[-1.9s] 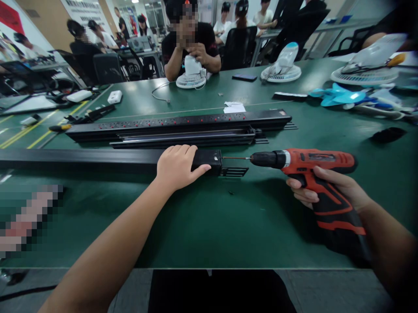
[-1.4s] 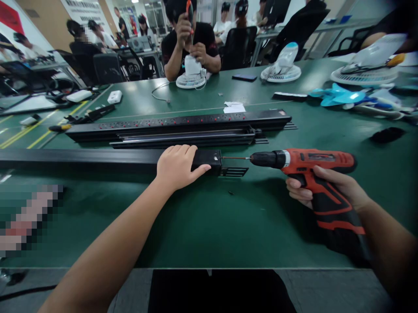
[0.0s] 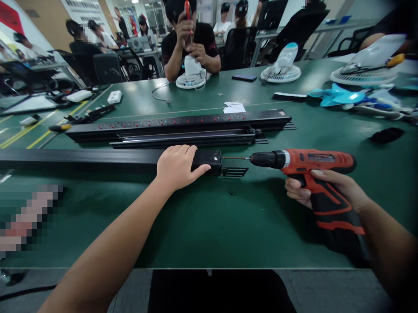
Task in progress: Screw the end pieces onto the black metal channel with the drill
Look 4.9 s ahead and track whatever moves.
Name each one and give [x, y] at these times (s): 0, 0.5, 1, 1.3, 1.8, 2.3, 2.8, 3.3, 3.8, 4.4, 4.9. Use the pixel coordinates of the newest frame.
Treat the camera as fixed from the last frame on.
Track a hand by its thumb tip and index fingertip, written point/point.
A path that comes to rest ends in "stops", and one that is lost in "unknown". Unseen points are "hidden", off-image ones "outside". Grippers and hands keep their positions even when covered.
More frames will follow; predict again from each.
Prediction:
right hand: [313, 172]/[292, 174] [316, 171]/[289, 171] [315, 174]/[296, 178] [318, 173]/[295, 176] [323, 171]/[292, 171] [313, 175]/[295, 177] [312, 174]/[289, 171] [311, 171]/[290, 170] stops

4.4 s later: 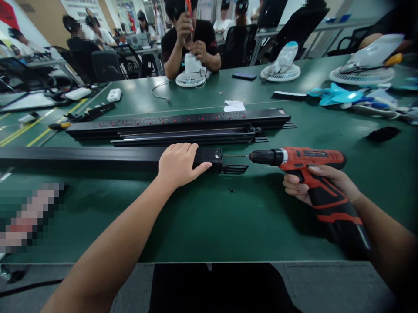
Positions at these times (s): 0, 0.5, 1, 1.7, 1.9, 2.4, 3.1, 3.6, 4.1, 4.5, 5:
right hand: [309, 168]/[292, 167] [310, 168]/[293, 170] [310, 168]/[293, 172] [309, 168]/[296, 175] [308, 168]/[294, 176] [308, 168]/[296, 178] [309, 168]/[296, 177] [309, 167]/[290, 173] [309, 168]/[288, 169] stops

